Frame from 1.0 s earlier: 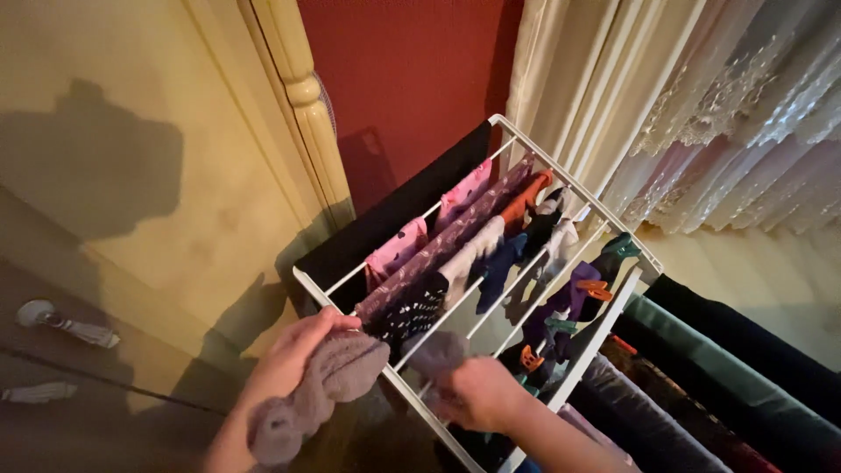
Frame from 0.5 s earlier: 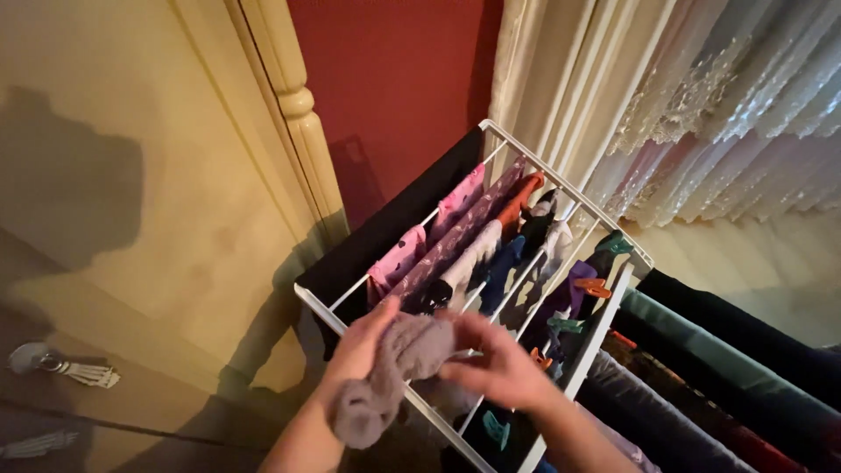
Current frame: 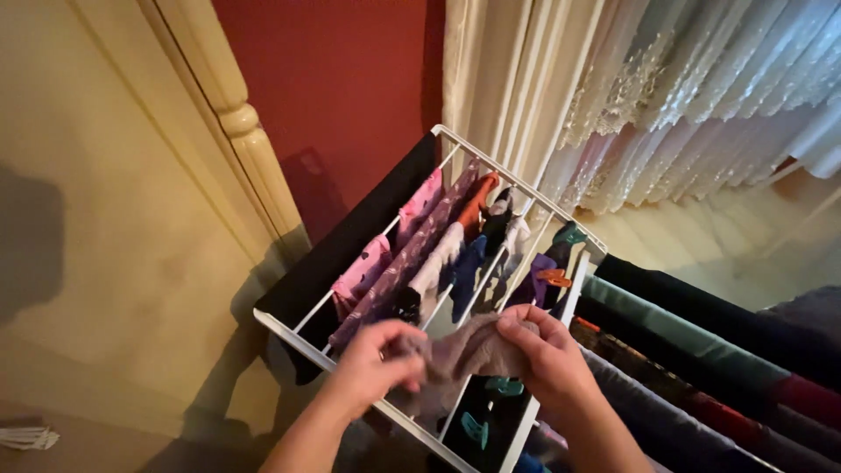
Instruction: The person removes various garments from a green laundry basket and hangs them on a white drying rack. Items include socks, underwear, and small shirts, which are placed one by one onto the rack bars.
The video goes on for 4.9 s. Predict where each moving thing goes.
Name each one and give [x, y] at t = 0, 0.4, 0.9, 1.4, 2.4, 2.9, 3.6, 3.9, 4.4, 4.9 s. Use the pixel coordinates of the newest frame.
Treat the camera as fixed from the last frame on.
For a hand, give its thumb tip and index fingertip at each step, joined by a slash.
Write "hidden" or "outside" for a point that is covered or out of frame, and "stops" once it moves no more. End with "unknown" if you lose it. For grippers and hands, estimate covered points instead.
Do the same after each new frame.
grey-mauve sock: [463, 351] [456, 338] [459, 321] [479, 346] hidden hidden [463, 334] stops
small white sock: hidden hidden hidden hidden outside outside outside outside [556, 440] [415, 367]
left hand: [419, 366]/[428, 342] [420, 287]/[425, 295] [397, 293]/[420, 291] [468, 345]/[457, 339] [481, 356]/[490, 343] [615, 470]/[617, 452] outside/[827, 467] outside/[609, 444] [518, 436]/[511, 421] [369, 334]/[358, 321]
right hand: [499, 320]/[502, 321] [509, 363]/[494, 345] [512, 345]/[513, 349] [494, 365]/[502, 360] outside outside outside outside [538, 408]/[525, 407] [446, 374]/[454, 380]

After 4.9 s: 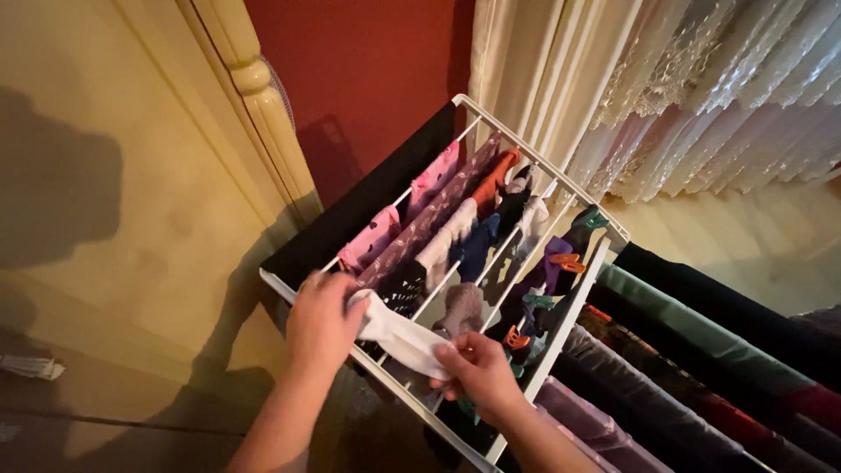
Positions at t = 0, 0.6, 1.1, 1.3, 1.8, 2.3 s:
small white sock: [401, 338] [425, 357] hidden hidden hidden hidden
left hand: [363, 302]/[353, 289] [417, 317]/[415, 338] [450, 326]/[429, 333] [395, 322]/[395, 319] [456, 354]/[439, 334] outside
right hand: [438, 349]/[446, 356] [437, 348]/[436, 350] [485, 363]/[480, 365] [539, 386]/[535, 396] outside outside

